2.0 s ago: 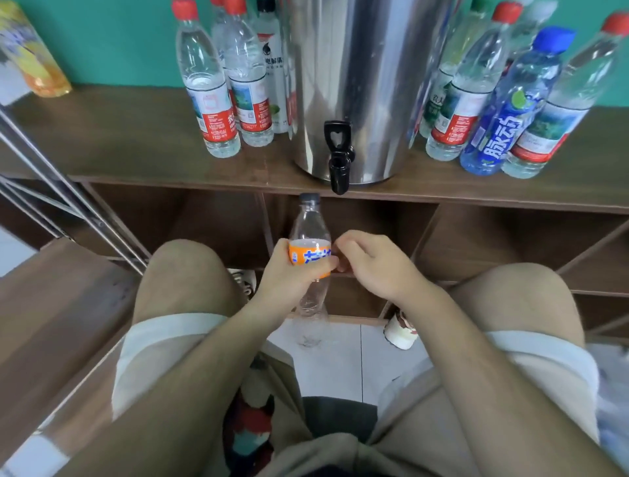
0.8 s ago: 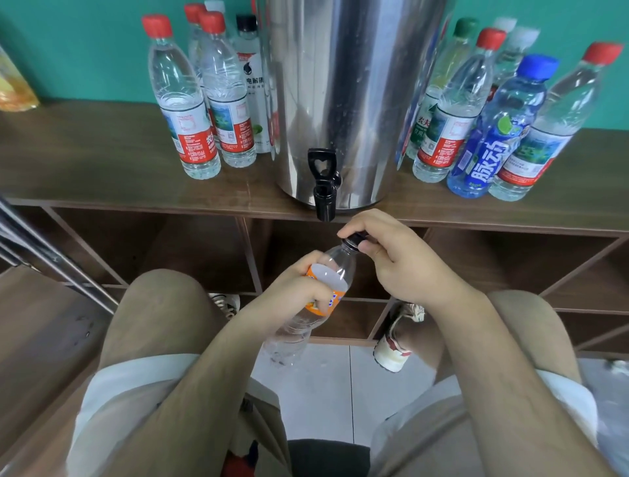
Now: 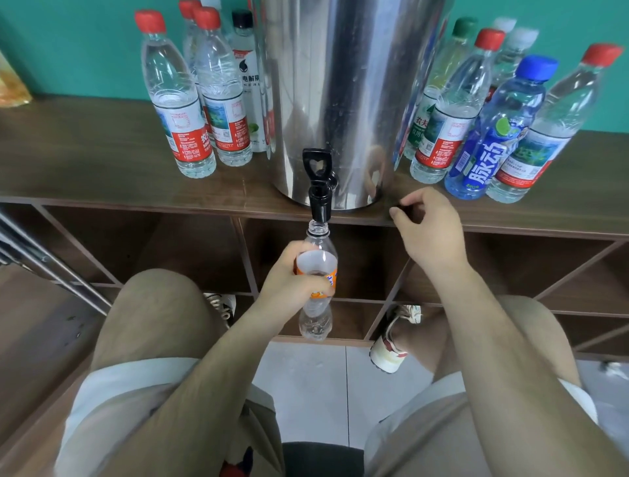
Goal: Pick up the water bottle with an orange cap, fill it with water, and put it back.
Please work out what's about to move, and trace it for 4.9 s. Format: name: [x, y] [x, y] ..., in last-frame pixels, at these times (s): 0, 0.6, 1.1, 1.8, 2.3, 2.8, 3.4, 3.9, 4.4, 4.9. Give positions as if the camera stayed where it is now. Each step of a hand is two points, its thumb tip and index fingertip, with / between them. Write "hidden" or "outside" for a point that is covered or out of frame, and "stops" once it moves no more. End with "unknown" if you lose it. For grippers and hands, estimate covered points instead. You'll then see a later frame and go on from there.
black dispenser tap lever: [317, 163] [319, 163] [312, 199] stops
left hand: [333, 289]/[321, 253] [340, 282]/[322, 242] [340, 278]/[322, 241] [335, 285]/[322, 247] [333, 296]/[326, 257] [338, 289]/[323, 257] [336, 283]/[321, 254] stops
right hand: [396, 209]/[404, 203] [324, 181]/[309, 133] [346, 231]/[322, 196] [301, 258]/[312, 243] stops

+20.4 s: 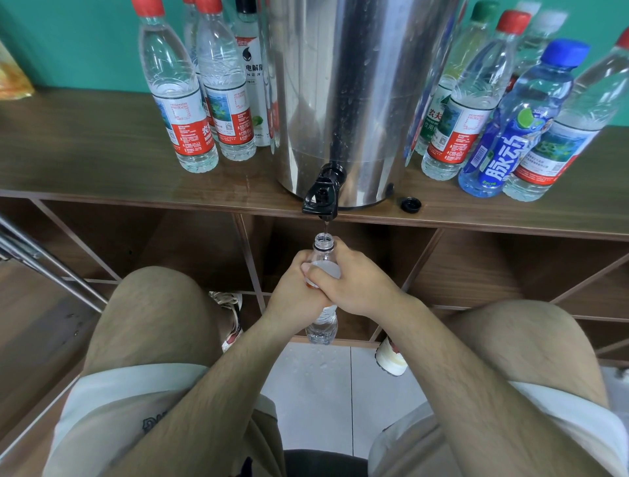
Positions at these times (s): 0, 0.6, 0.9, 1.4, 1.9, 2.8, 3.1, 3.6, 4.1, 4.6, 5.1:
clear plastic bottle with orange label: [322, 285] [322, 285] [323, 286] [323, 286] [323, 285] [322, 286] [322, 286] [322, 287] [322, 280] [322, 271] [322, 269]
right hand: [304, 263]/[314, 251] [305, 263]/[313, 250] [305, 262]/[314, 250] [305, 262]/[314, 251] [305, 263]/[313, 251] [305, 263]/[313, 250] [304, 262]/[313, 249] [305, 262]/[313, 252] [311, 243]/[314, 244] [313, 229]/[317, 228] [296, 264]/[323, 231]

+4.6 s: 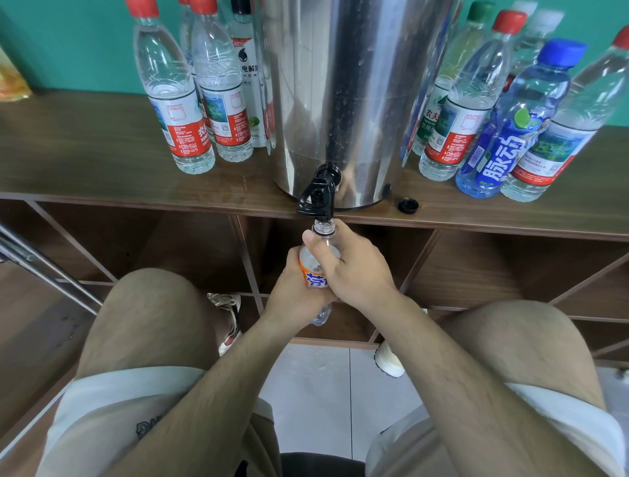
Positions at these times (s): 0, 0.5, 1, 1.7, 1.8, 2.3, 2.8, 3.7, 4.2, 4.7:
left hand: [343, 285]/[317, 250] [335, 275]/[316, 252] [331, 279]/[314, 260] [332, 286]/[316, 266] [333, 284]/[317, 265] [330, 278]/[314, 265] [306, 232]/[312, 232] [339, 252]/[326, 237] [335, 248]/[322, 235] [342, 257]/[321, 236]
right hand: [309, 230]/[314, 229] [292, 265]/[320, 232] [292, 269]/[315, 250] [297, 270]/[318, 253] [296, 271]/[317, 252] [294, 269]/[317, 251] [301, 269]/[323, 249] [312, 267]/[325, 249] [303, 289]/[324, 247] [307, 285]/[316, 256]

